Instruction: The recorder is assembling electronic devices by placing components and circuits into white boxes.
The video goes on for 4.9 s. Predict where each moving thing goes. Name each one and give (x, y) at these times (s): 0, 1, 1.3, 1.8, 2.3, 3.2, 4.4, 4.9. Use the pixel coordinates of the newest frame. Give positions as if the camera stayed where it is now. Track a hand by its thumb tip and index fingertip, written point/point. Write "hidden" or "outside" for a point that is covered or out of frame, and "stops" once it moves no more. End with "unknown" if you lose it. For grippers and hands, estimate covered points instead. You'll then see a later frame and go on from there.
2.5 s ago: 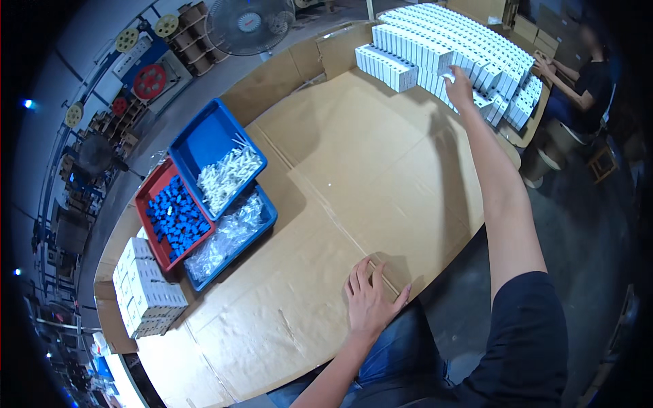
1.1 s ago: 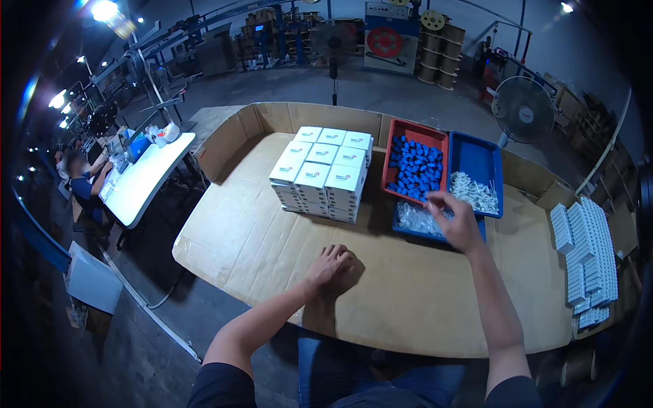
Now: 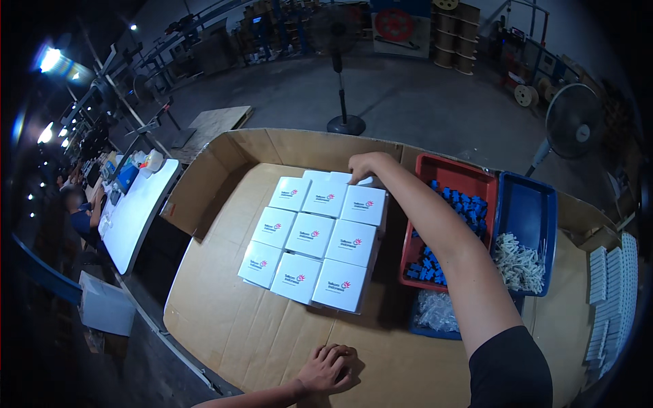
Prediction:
white box base with moulded interior: (360, 181) (429, 286) (427, 400) outside outside outside outside outside
white square box lid: (360, 176) (440, 311) outside outside outside outside outside outside
left hand: (351, 373)/(350, 356) (351, 365)/(350, 343) (345, 355)/(348, 338) outside outside outside outside outside
right hand: (346, 188)/(358, 178) (440, 279)/(455, 253) (450, 379)/(449, 357) outside outside outside outside outside

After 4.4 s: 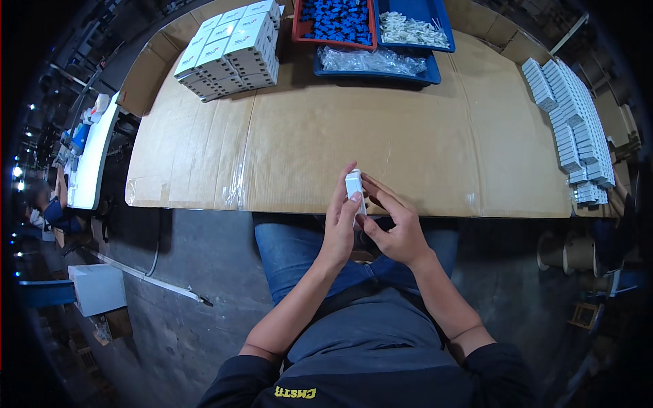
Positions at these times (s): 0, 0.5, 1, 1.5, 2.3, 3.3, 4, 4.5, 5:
white box base with moulded interior: (354, 190) (353, 190) (352, 190) (349, 192) (338, 212) (343, 221) (344, 212) (357, 209) (358, 204)
white square box lid: (360, 191) (359, 190) (358, 191) (357, 194) (344, 210) (348, 218) (354, 210) (369, 210) (370, 212)
left hand: (354, 190)/(348, 165) (353, 193)/(350, 168) (357, 199)/(345, 168) (352, 204)/(342, 171) (360, 240)/(325, 178) (359, 242)/(333, 193) (367, 239)/(325, 178) (351, 205)/(368, 191) (353, 208)/(379, 209)
right hand: (359, 220)/(366, 184) (361, 220)/(360, 188) (363, 220)/(360, 187) (364, 220)/(358, 190) (344, 211)/(340, 190) (360, 217)/(346, 237) (365, 213)/(344, 201) (356, 250)/(375, 193) (365, 249)/(368, 190)

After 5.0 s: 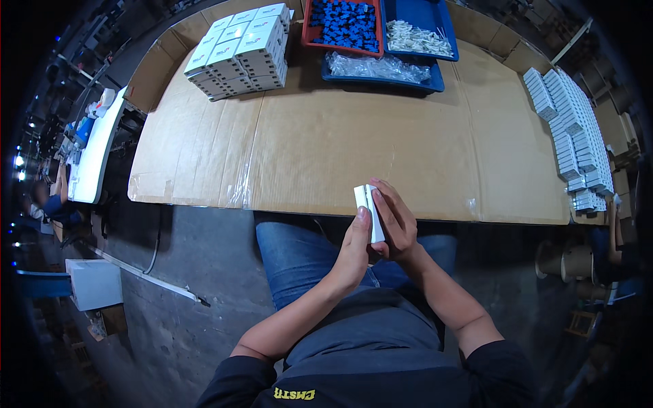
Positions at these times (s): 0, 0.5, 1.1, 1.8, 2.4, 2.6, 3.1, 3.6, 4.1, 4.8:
white box base with moulded interior: (363, 205) (358, 206) (361, 200) (336, 196) (331, 201) (331, 204) (349, 207) (337, 202) (334, 203) (356, 221)
white square box lid: (374, 213) (369, 213) (371, 201) (346, 198) (342, 203) (342, 206) (356, 205) (346, 205) (344, 205) (366, 222)
left hand: (358, 208)/(383, 211) (354, 207)/(376, 213) (367, 210)/(343, 178) (338, 195)/(355, 199) (331, 201)/(352, 209) (329, 202)/(349, 210) (366, 236)/(327, 176) (333, 211)/(327, 172) (335, 218)/(326, 175) (371, 244)/(341, 182)
right hand: (370, 248)/(374, 191) (368, 244)/(367, 191) (412, 205)/(370, 176) (360, 220)/(357, 196) (359, 221)/(354, 199) (357, 223)/(353, 201) (362, 211)/(351, 191) (352, 233)/(351, 198) (356, 231)/(351, 198) (371, 200)/(344, 212)

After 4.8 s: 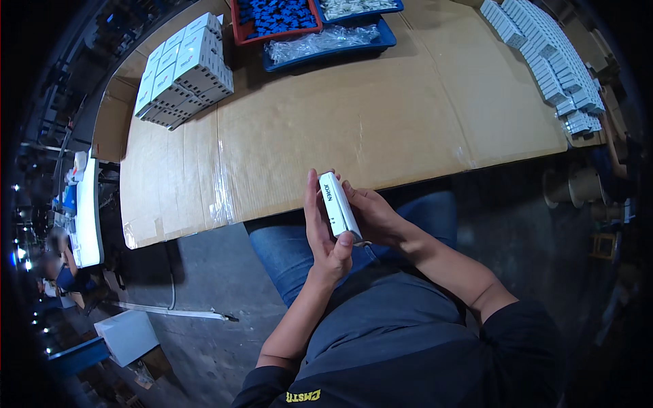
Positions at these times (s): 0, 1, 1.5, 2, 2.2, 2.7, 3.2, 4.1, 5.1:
white box base with moulded interior: (336, 208) (329, 209) (304, 197) (340, 195) (341, 197) (317, 194) (317, 186) (334, 191) (320, 196)
white square box lid: (346, 207) (335, 206) (319, 193) (354, 203) (355, 202) (332, 194) (329, 185) (339, 187) (330, 193)
left hand: (350, 233)/(307, 174) (338, 229)/(316, 183) (299, 209)/(301, 170) (332, 197)/(360, 187) (334, 198)/(363, 192) (314, 194)/(324, 173) (321, 186)/(342, 189) (356, 219)/(314, 164) (310, 204)/(310, 170)
right hand: (347, 181)/(325, 201) (343, 208)/(327, 194) (343, 219)/(337, 178) (350, 240)/(346, 180) (360, 238)/(347, 179) (354, 212)/(345, 172) (350, 204)/(341, 181) (347, 190)/(338, 180) (343, 213)/(336, 187)

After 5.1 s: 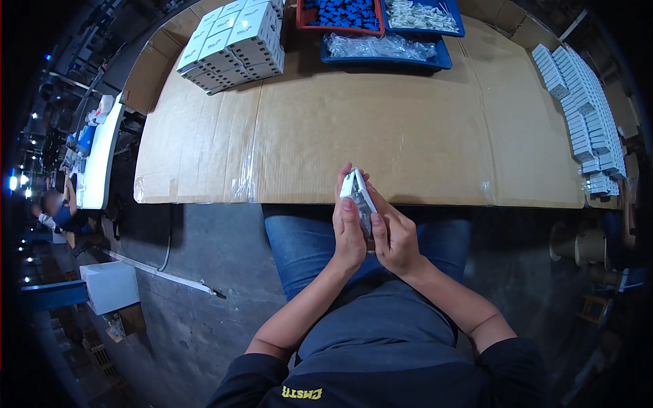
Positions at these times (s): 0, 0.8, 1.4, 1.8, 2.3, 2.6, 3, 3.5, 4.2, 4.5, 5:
white box base with moulded interior: (353, 195) (366, 201) (362, 201) (369, 208) (367, 215) (366, 199) (362, 202) (368, 198) (372, 200) (372, 204) (360, 205)
white square box lid: (364, 194) (371, 198) (366, 200) (372, 207) (371, 215) (373, 201) (372, 200) (379, 203) (378, 197) (381, 204) (366, 201)
left hand: (345, 200)/(348, 166) (384, 232)/(348, 169) (363, 224)/(350, 176) (369, 229)/(353, 183) (370, 235)/(351, 186) (368, 222)/(347, 168) (339, 180)/(368, 178) (360, 189)/(379, 182) (388, 223)/(360, 169) (380, 228)/(357, 174) (328, 183)/(361, 173)
right hand: (371, 216)/(370, 189) (365, 202)/(356, 193) (361, 205)/(351, 189) (376, 203)/(359, 222) (375, 208)/(359, 226) (389, 192)/(363, 183) (371, 233)/(376, 178) (383, 227)/(379, 179) (381, 199)/(363, 201) (383, 204)/(361, 198) (365, 242)/(371, 185)

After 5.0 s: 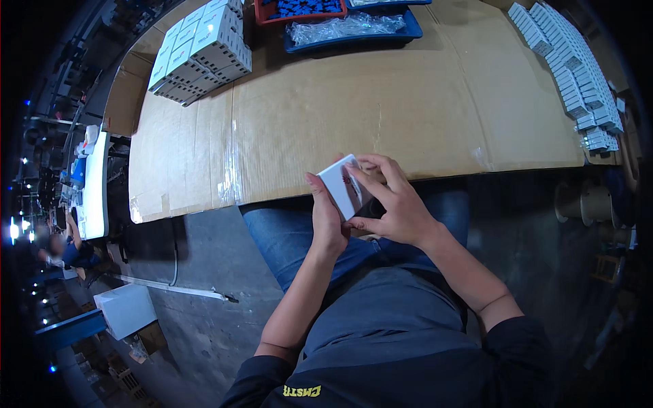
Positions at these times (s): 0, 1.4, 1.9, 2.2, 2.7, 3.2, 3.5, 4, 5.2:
white box base with moulded interior: (340, 191) (329, 164) (332, 120) stops
white square box lid: (347, 186) (405, 151) (395, 113) stops
small clear plastic bag: hidden hidden hidden hidden (388, 25) (391, 50) (373, 134) (353, 149) (356, 141)
left hand: (306, 174)/(342, 158) (324, 190)/(302, 154) (325, 147)/(312, 111) (330, 148)/(310, 112) (328, 143)/(305, 112) (319, 123)/(309, 108) (353, 127)/(365, 134) (321, 143)/(337, 145) (352, 162)/(350, 156)
right hand: (353, 228)/(351, 168) (408, 170)/(406, 158) (402, 131)/(399, 122) (411, 94)/(409, 87) (395, 27)/(391, 25) (405, 51)/(401, 52) (391, 129)/(383, 124) (378, 146)/(373, 147) (355, 161)/(363, 145)

